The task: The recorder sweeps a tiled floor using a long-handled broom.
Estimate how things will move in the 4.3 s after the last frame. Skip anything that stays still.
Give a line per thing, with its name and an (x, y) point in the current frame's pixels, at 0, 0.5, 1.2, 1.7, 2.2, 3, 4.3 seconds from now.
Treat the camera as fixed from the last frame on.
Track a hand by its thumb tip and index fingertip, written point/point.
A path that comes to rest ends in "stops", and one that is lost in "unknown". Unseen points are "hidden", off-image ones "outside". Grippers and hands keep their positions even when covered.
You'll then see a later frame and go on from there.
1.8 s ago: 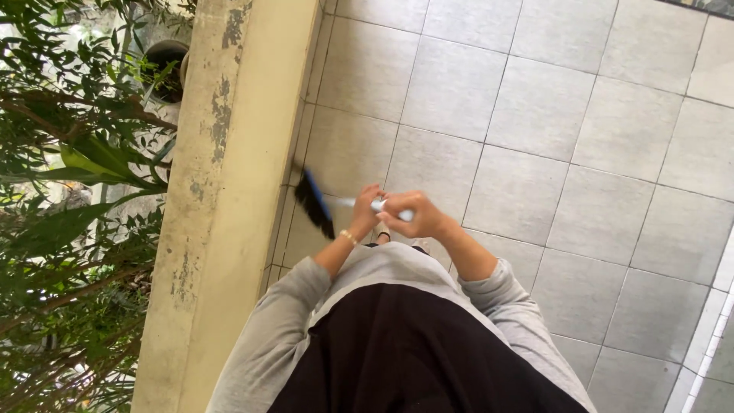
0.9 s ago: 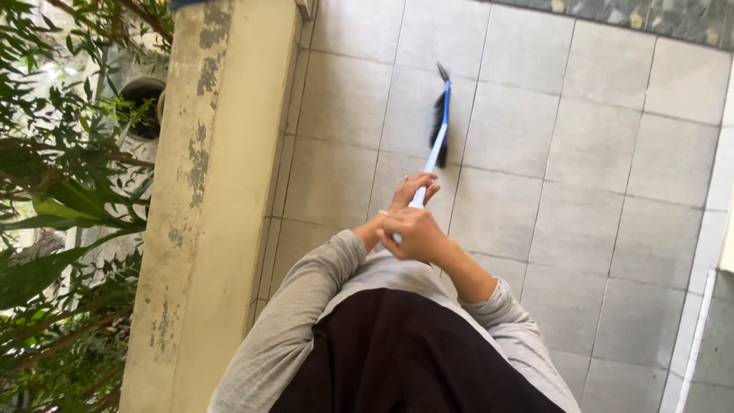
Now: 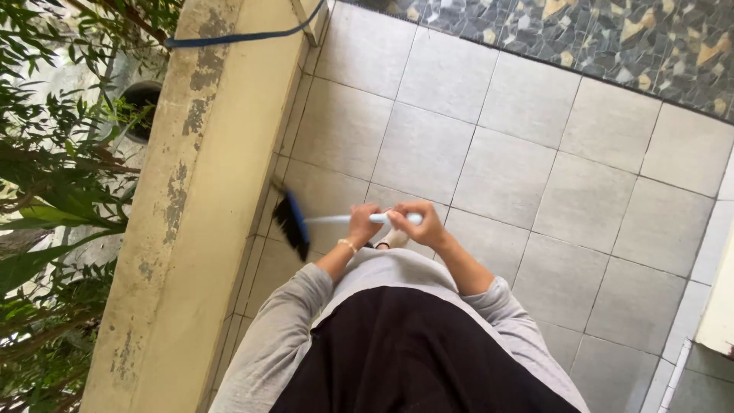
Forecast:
blue long-handled broom with black bristles: (330, 219) (410, 138) (296, 149) (359, 80) (332, 76) (383, 43) outside
left hand: (387, 213)/(380, 218) (438, 179)/(416, 183) (362, 159)/(358, 159) (402, 123)/(384, 131) (400, 125)/(380, 134) (402, 102)/(386, 110) (446, 47)/(436, 54)
right hand: (390, 218)/(395, 229) (392, 203)/(409, 210) (359, 130)/(362, 139) (358, 120)/(369, 128) (376, 107)/(386, 120) (320, 98)/(335, 107) (473, 5)/(471, 22)

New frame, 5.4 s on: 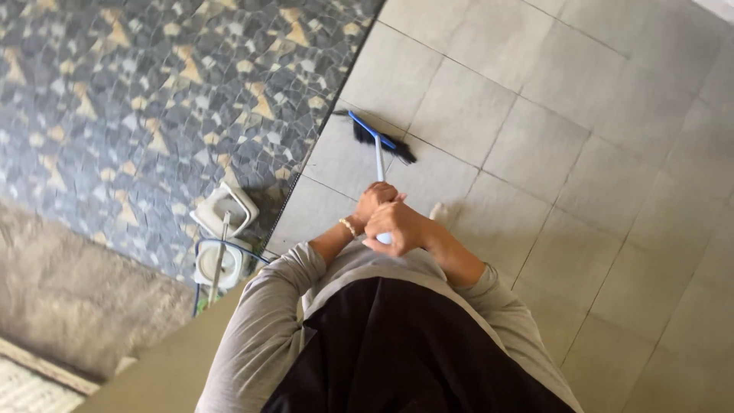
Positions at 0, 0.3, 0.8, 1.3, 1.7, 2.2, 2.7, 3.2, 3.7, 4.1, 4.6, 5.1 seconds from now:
blue long-handled broom with black bristles: (380, 164) (404, 159) (502, 283) (507, 332) (471, 286) (385, 186) (353, 173) (462, 261) (376, 155) (403, 169) (550, 283) (507, 196)
left hand: (404, 195)/(394, 197) (421, 190)/(402, 193) (480, 293)/(477, 284) (471, 294)/(464, 297) (454, 282)/(442, 279) (398, 243)/(386, 241) (390, 246)/(374, 238) (420, 241)/(409, 245) (394, 236)/(391, 229) (429, 255)/(414, 245) (519, 277)/(508, 268) (515, 268)/(506, 262)
right hand: (368, 240)/(378, 239) (373, 241)/(381, 225) (451, 264)/(462, 250) (462, 295)/(468, 290) (429, 263)/(435, 264) (371, 201)/(374, 198) (346, 202)/(352, 201) (413, 239)/(427, 240) (371, 191)/(371, 184) (399, 201)/(399, 194) (495, 263)/(506, 265) (485, 221)/(487, 215)

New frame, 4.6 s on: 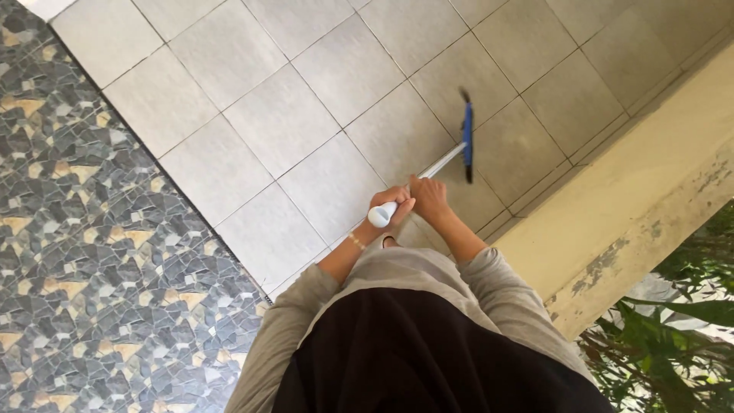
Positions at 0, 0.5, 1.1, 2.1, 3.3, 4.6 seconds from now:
blue long-handled broom with black bristles: (439, 164) (342, 165) (372, 163) (377, 91) (523, 46) outside
left hand: (412, 201)/(400, 206) (408, 193)/(399, 198) (447, 165)/(428, 169) (421, 130)/(412, 132) (507, 56)/(496, 53) outside
right hand: (407, 192)/(414, 182) (357, 193)/(354, 187) (394, 177)/(390, 174) (378, 133)/(375, 125) (489, 90)/(490, 87) (473, 43)/(473, 37)

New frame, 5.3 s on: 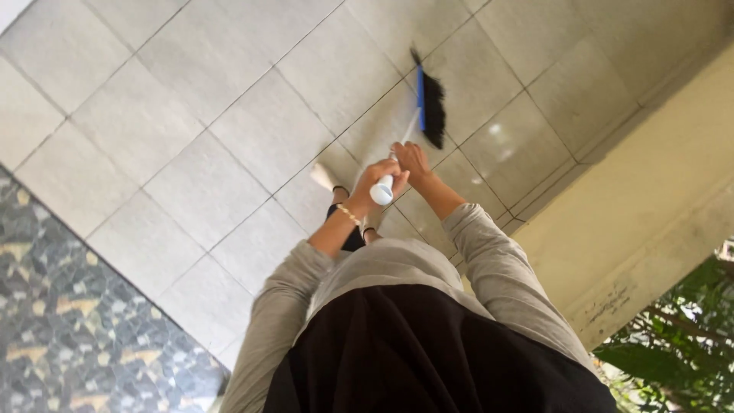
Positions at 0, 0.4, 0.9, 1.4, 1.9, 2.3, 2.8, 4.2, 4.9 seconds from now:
blue long-handled broom with black bristles: (408, 133) (250, 133) (228, 92) (452, 29) (370, 30) (288, 59) outside outside outside
left hand: (407, 175)/(394, 180) (321, 165)/(311, 171) (313, 124)/(302, 123) (420, 53)/(404, 61) (426, 36)/(417, 38) (387, 38)/(379, 37) outside outside outside
right hand: (396, 159)/(394, 148) (274, 162)/(264, 145) (272, 127)/(263, 115) (421, 72)/(428, 61) (391, 62)/(390, 49) (363, 34)/(351, 31) outside outside outside

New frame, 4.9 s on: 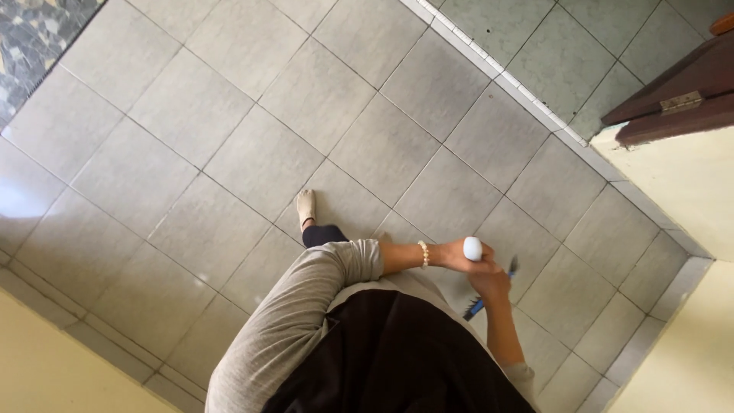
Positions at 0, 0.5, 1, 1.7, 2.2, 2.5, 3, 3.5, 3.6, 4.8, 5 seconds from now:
blue long-handled broom with black bristles: (478, 304) (397, 166) (367, 92) (563, 169) (468, 119) (434, 90) (571, 140) (511, 116) (508, 104) (539, 28) (518, 46)
left hand: (496, 273)/(478, 268) (442, 198)/(437, 191) (441, 151)/(431, 147) (556, 182)/(548, 182) (524, 147)/(521, 140) (512, 133)/(510, 129) (610, 153)/(597, 155) (541, 103)/(533, 104) (532, 90)/(526, 87) outside/(559, 2) (538, 6)/(527, 18)
right hand: (472, 262)/(477, 254) (433, 207)/(440, 195) (443, 169)/(450, 162) (526, 188)/(523, 167) (466, 139)/(465, 135) (468, 130)/(472, 119) (548, 162)/(549, 153) (487, 133)/(487, 125) (482, 123)/(481, 115) (523, 56)/(528, 47) (507, 65)/(511, 71)

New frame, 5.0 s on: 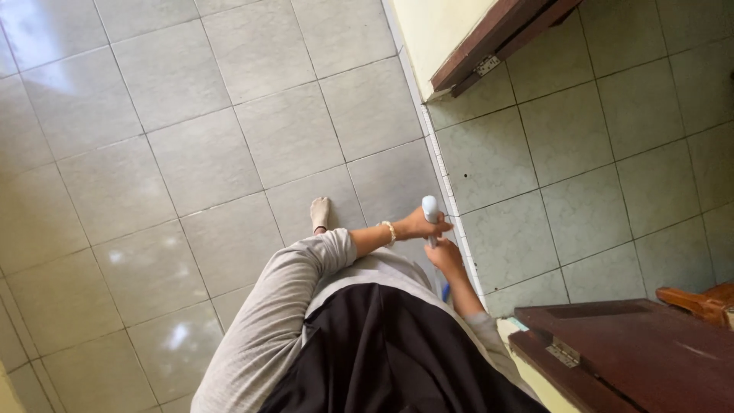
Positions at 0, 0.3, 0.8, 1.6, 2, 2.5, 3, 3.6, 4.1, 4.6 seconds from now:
blue long-handled broom with black bristles: (434, 241) (415, 191) (390, 156) (375, 188) (369, 167) (363, 211) (345, 186) (361, 171) (360, 182) (302, 51)
left hand: (452, 231)/(440, 233) (431, 199)/(420, 201) (449, 245)/(435, 232) (408, 208)/(396, 209) (419, 193)/(406, 191) (416, 226)/(404, 232) (387, 209)/(378, 222) (417, 218)/(410, 210) (414, 210)/(404, 217) (355, 92)/(343, 98)
right hand: (426, 244)/(430, 248) (408, 195)/(412, 189) (400, 188)/(394, 181) (406, 249)/(410, 259) (429, 237)/(435, 246) (405, 265)/(421, 273) (373, 251)/(386, 261) (413, 240)/(420, 250) (399, 237)/(404, 247) (330, 102)/(334, 107)

